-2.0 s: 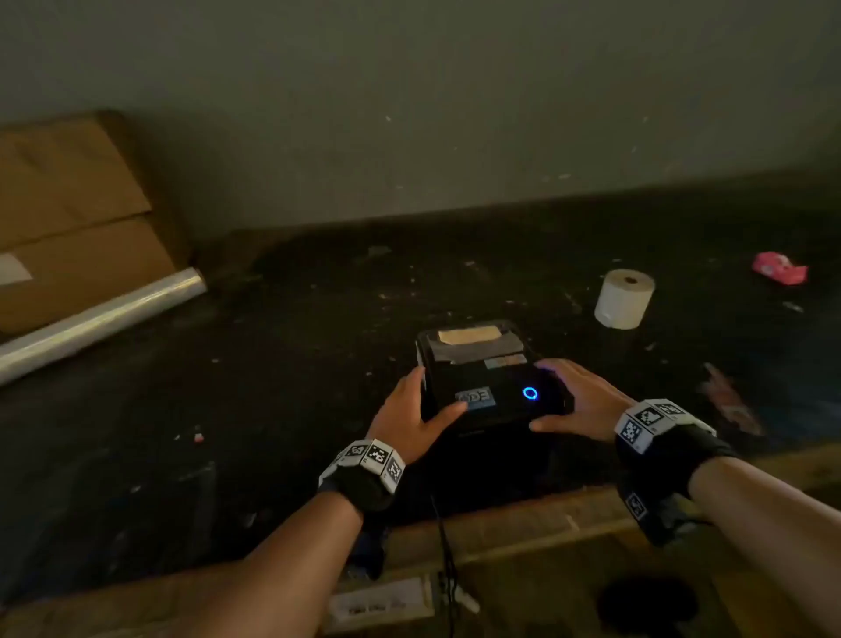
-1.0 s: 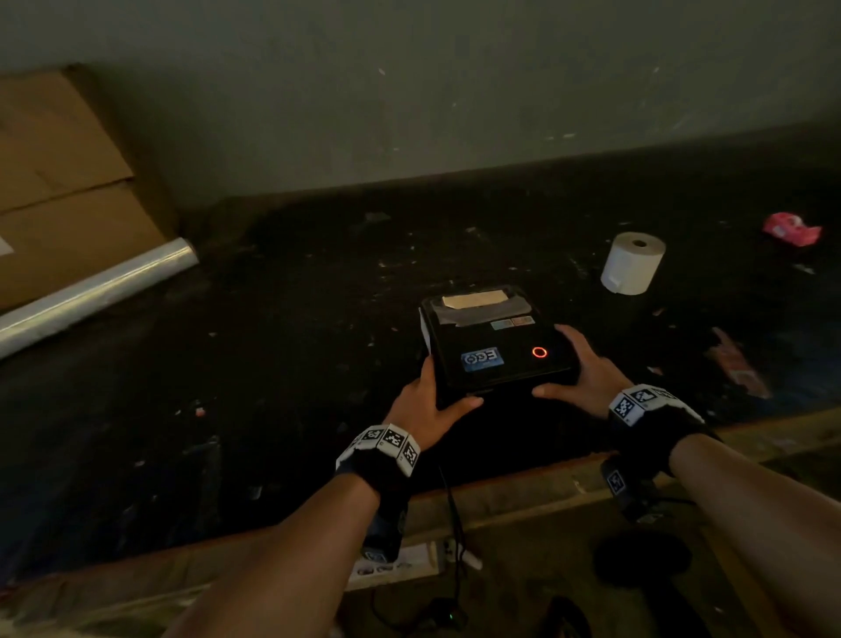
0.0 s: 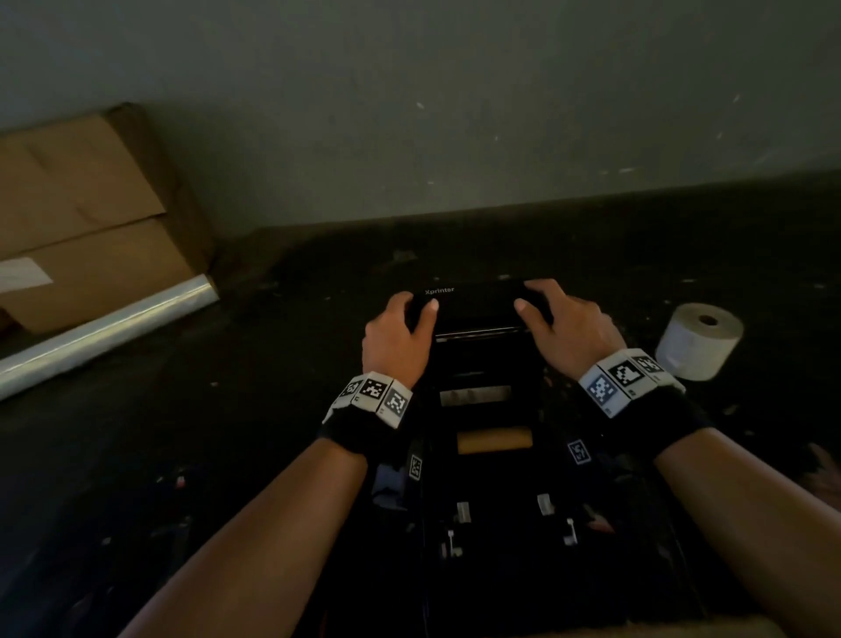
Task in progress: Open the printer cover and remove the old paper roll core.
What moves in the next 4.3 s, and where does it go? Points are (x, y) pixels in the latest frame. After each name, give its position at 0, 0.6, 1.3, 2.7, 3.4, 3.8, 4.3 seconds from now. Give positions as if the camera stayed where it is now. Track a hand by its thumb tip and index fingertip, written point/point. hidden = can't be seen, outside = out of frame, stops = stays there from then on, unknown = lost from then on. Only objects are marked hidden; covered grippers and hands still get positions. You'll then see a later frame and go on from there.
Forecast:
brown cardboard roll core: (494, 439) (494, 439) (490, 427) (805, 427) (735, 436) (727, 418) (690, 451)
black roll spindle with end plate: hidden hidden hidden outside (788, 437) (772, 419) hidden
left hand: (433, 301)/(414, 291) (441, 339)/(428, 348) (454, 443)/(449, 438) (694, 407)/(697, 413) (634, 438)/(606, 432) (714, 428)/(694, 414) (674, 460)/(655, 444)
right hand: (518, 299)/(526, 284) (544, 314)/(555, 293) (524, 441)/(527, 405) outside (795, 425)/(775, 425) (775, 409)/(759, 410) outside

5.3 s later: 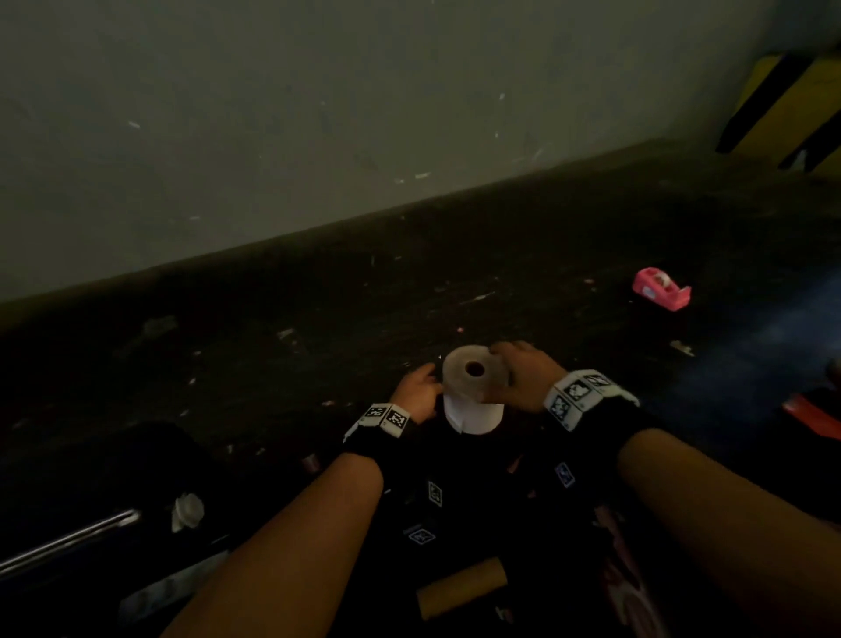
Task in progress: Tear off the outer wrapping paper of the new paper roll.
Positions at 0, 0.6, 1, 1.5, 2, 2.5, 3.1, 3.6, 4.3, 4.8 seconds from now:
white paper roll: (473, 389) (486, 394) (572, 391) (607, 499) (602, 544) (593, 557) (576, 551) (567, 524) (526, 512) (505, 497)
left hand: (442, 389)/(441, 371) (451, 371)/(439, 361) (540, 361)/(533, 345) (590, 470)/(567, 435) (589, 521)/(551, 460) (575, 521)/(550, 495) (544, 497)/(541, 474) (539, 475)/(535, 460) (497, 463)/(495, 448) (479, 451)/(473, 436)
right hand: (477, 393)/(491, 352) (483, 377)/(514, 353) (613, 379)/(596, 371) (681, 507)/(673, 447) (657, 588)/(649, 560) outside/(624, 600) outside/(617, 617) (616, 592)/(598, 563) (552, 583)/(537, 555) (540, 522)/(533, 518)

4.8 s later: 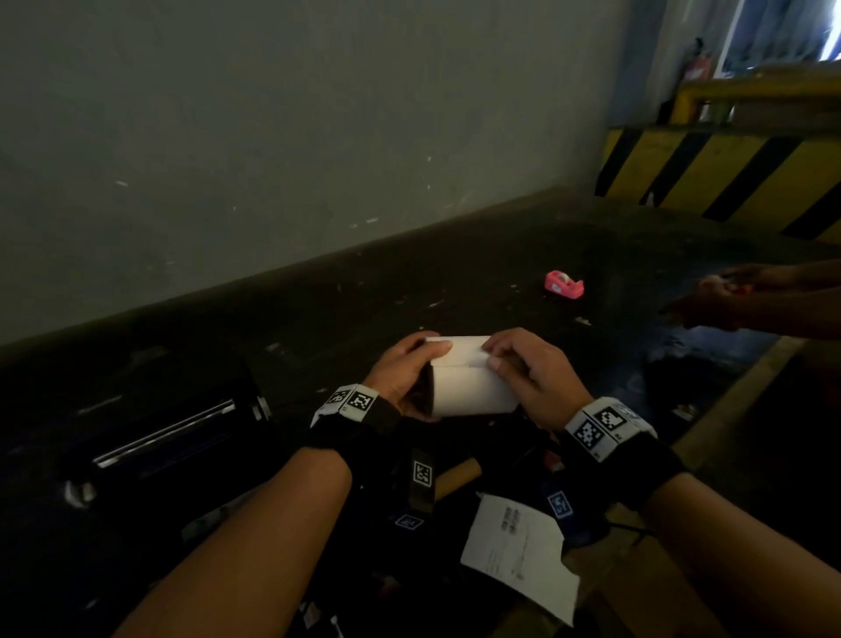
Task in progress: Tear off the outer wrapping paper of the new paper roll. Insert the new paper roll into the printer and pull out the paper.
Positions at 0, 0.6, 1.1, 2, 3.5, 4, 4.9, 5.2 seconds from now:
white paper roll: (470, 376) (457, 374) (451, 364) (433, 373) (418, 407) (419, 409) (438, 364) (418, 349)
black roll spindle with end plate: hidden hidden hidden hidden hidden hidden (533, 342) (503, 321)
small white wrapping paper scrap: hidden (460, 349) (455, 341) (467, 331) (508, 436) stops
left hand: (451, 343)/(447, 337) (432, 349)/(426, 343) (427, 346)/(421, 339) (416, 355)/(409, 348) (413, 382)/(391, 378) (418, 394)/(396, 385) (424, 361)/(406, 337) (404, 345)/(385, 321)
right hand: (490, 357)/(486, 355) (476, 343)/(474, 346) (469, 331)/(466, 336) (477, 327)/(473, 331) (491, 417)/(490, 413) (533, 424)/(541, 421) (572, 325)/(564, 325) (540, 298)/(533, 297)

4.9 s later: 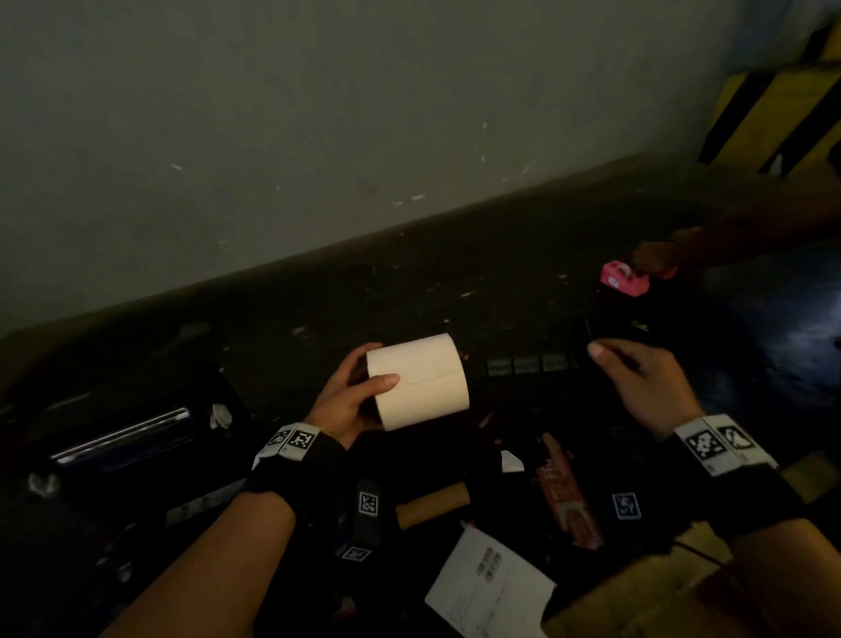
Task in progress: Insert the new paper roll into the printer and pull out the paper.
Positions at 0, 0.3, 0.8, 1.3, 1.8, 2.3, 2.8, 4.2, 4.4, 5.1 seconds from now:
white paper roll: (418, 381) (389, 366) (359, 367) (378, 372) (405, 378) (423, 396) (416, 399) (434, 400) (435, 407) (484, 423)
black roll spindle with end plate: (539, 363) (499, 338) (479, 338) (487, 341) (462, 365) (476, 358) (479, 385) hidden hidden (432, 432)
left hand: (398, 378)/(388, 346) (366, 363)/(357, 331) (332, 367)/(322, 328) (343, 372)/(342, 329) (370, 377)/(370, 331) (393, 394)/(387, 347) (384, 404)/(384, 354) (411, 408)/(397, 356) (412, 417)/(394, 363) (388, 511)/(362, 464)
right hand: (588, 349)/(583, 346) (544, 315)/(540, 309) (523, 315)/(520, 305) (529, 319)/(528, 305) (461, 355)/(456, 332) (436, 373)/(457, 331) (471, 355)/(454, 341) (446, 373)/(468, 345) (448, 381)/(468, 357) (500, 395)/(500, 388)

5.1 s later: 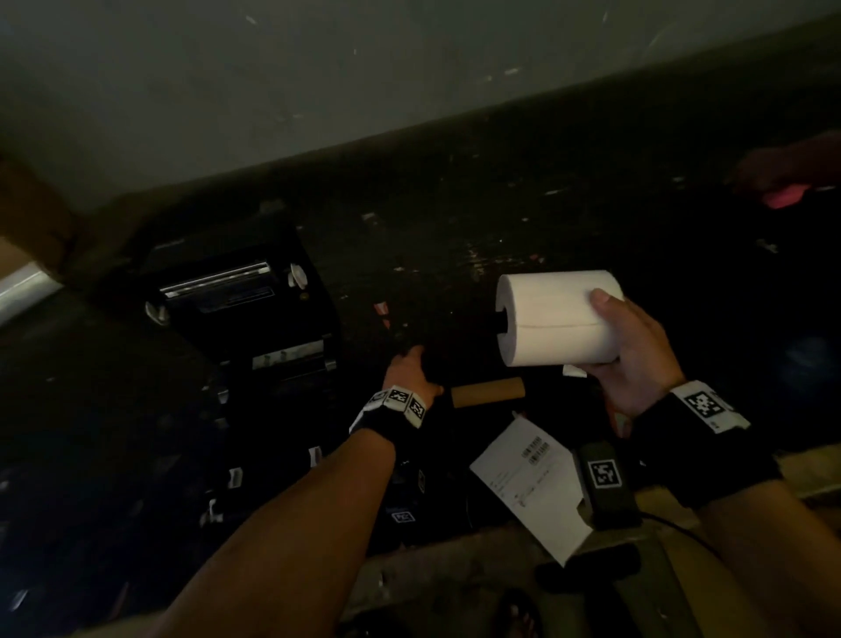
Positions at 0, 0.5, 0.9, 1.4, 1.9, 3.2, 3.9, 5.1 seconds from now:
white paper roll: (559, 318) (571, 315) (558, 317) (491, 261) (336, 274) (127, 343) (133, 339) (220, 376)
black roll guide plate: hidden hidden (422, 352) (416, 268) (259, 289) (87, 358) (75, 367) hidden
left hand: (443, 391)/(423, 347) (436, 389)/(418, 382) (434, 371)/(426, 355) (409, 264)/(414, 244) (245, 302)/(254, 260) (77, 370)/(95, 327) (22, 334)/(88, 306) (181, 385)/(198, 360)
right hand: (584, 291)/(584, 285) (597, 286)/(593, 286) (586, 288)/(582, 288) (514, 227)/(511, 231) (338, 242)/(371, 219) (106, 327)/(154, 271) (126, 325)/(199, 262) (269, 351)/(246, 355)

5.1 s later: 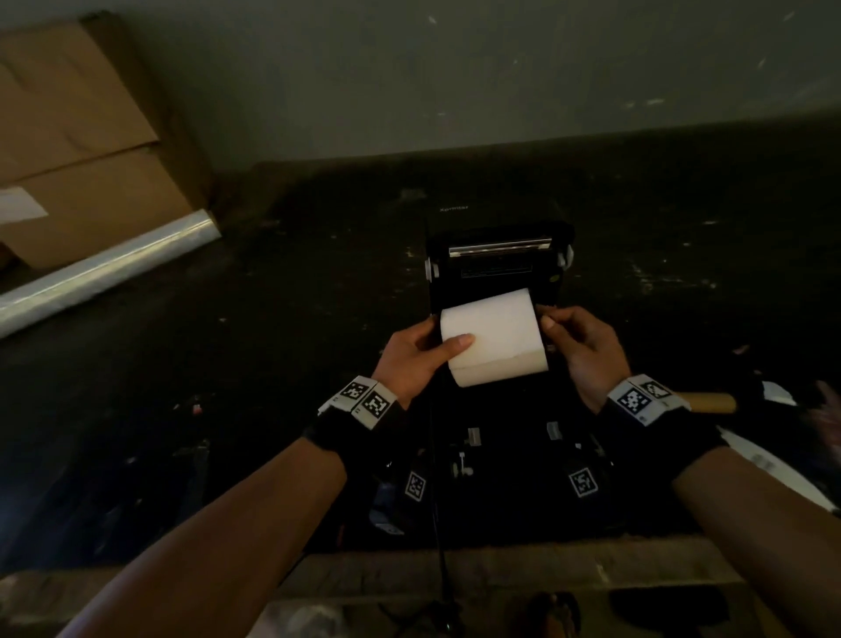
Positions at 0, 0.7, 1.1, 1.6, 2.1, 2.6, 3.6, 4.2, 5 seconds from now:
white paper roll: (493, 337) (502, 360) (508, 359) (506, 361) (507, 371) stops
left hand: (466, 338)/(459, 319) (486, 363)/(468, 325) (489, 362)/(467, 323) (489, 362)/(469, 328) (500, 385)/(468, 345) (479, 386)/(454, 360) (482, 407)/(470, 413) (480, 414)/(471, 413) (483, 419)/(468, 419)
right hand: (540, 321)/(534, 320) (555, 361)/(548, 351) (560, 359)/(554, 350) (557, 361)/(552, 349) (554, 363)/(552, 351) (540, 394)/(548, 408) (545, 411)/(547, 417) (543, 412)/(545, 414) (548, 435)/(541, 418)

